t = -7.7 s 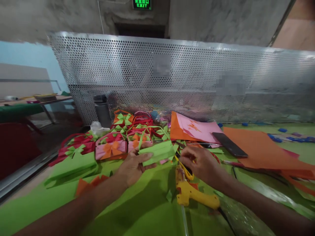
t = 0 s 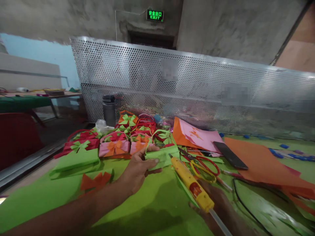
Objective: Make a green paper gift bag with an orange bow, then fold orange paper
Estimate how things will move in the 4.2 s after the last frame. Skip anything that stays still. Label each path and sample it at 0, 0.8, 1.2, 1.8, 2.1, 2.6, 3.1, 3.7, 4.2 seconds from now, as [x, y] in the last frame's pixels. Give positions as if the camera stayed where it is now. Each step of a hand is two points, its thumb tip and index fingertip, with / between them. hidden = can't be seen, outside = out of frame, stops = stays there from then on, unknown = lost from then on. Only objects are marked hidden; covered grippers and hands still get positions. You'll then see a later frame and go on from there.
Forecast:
green paper gift bag: [162, 157] [146, 133] [134, 129] [134, 128] [144, 137] [158, 148] [166, 154] [160, 143] [162, 147]
orange paper bow: [95, 182] [95, 182] [95, 182] [122, 177] [142, 173] [170, 180] [168, 175] [168, 163] [174, 161]
yellow hot glue gun: [193, 186] [179, 206] [183, 209] stops
left hand: [162, 159]/[157, 150] [146, 135]/[141, 126] [134, 130]/[130, 122] [134, 130]/[130, 122] [144, 139]/[140, 130] [154, 150]/[152, 138] [160, 154]/[156, 141] [153, 145]/[151, 133] [161, 153]/[156, 142]
right hand: [191, 195]/[188, 197] [193, 218]/[188, 203] [122, 184]/[123, 184] unknown

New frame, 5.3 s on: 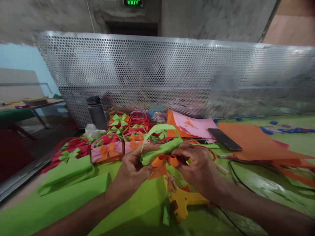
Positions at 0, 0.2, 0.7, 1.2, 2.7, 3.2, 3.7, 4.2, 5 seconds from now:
left hand: [156, 166]/[158, 149] [157, 167]/[159, 149] [158, 169]/[161, 153] [160, 169]/[161, 153] stops
right hand: [177, 158]/[168, 159] [176, 158]/[169, 159] [173, 158]/[176, 165] [173, 158]/[179, 165] [174, 154]/[173, 140] [173, 155]/[170, 145] [172, 155]/[173, 135] [168, 157]/[175, 132] [168, 159]/[173, 134]

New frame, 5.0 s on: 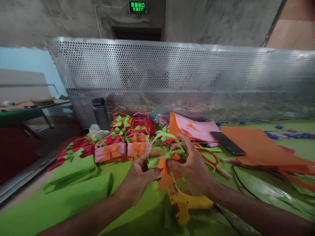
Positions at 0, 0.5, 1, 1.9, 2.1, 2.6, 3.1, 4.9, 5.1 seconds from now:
green paper gift bag: [165, 158] [165, 158] [163, 161] [156, 160] [155, 159] [160, 154] [165, 147] hidden [146, 151]
orange paper bow: [167, 165] [167, 165] [166, 166] [156, 160] [155, 160] [161, 155] [166, 147] hidden [146, 151]
left hand: [164, 171]/[161, 155] [164, 170]/[160, 155] [162, 166]/[158, 153] [148, 147]/[150, 143] [148, 147]/[149, 142] [143, 142]/[150, 146] [150, 150]/[147, 149] [156, 176]/[159, 180] [154, 183]/[159, 183]
right hand: [171, 161]/[176, 136] [173, 161]/[174, 136] [169, 159]/[175, 135] [171, 149]/[169, 152] [170, 155]/[168, 156] [174, 156]/[171, 156] [173, 150]/[173, 149] unknown

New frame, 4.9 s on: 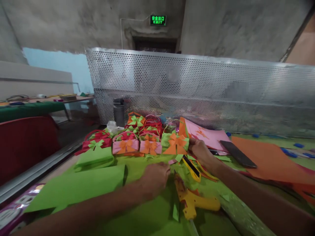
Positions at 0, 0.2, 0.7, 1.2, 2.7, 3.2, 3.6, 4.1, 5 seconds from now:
green paper gift bag: hidden [158, 149] [147, 156] [147, 152] stops
orange paper bow: hidden [158, 148] [148, 157] [146, 153] stops
yellow hot glue gun: [191, 200] [191, 200] [191, 200] [191, 200] [193, 195] [209, 167] [219, 169] [222, 173] [222, 173]
left hand: [166, 172]/[169, 176] [164, 179]/[167, 179] [163, 184]/[167, 181] [166, 179]/[169, 183] [168, 174]/[164, 182] [170, 174]/[167, 181] [170, 175]/[168, 182] [168, 176]/[167, 182] [191, 141]/[190, 142]

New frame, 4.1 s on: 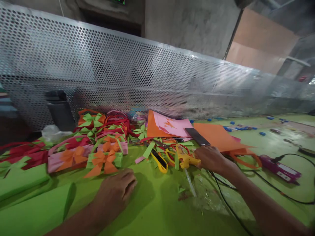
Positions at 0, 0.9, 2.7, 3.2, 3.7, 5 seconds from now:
left hand: [133, 181]/[133, 187] [157, 136]/[157, 137] [160, 127]/[160, 128] stops
right hand: [202, 164]/[199, 161] [169, 139]/[169, 135] [164, 138]/[163, 132] unknown

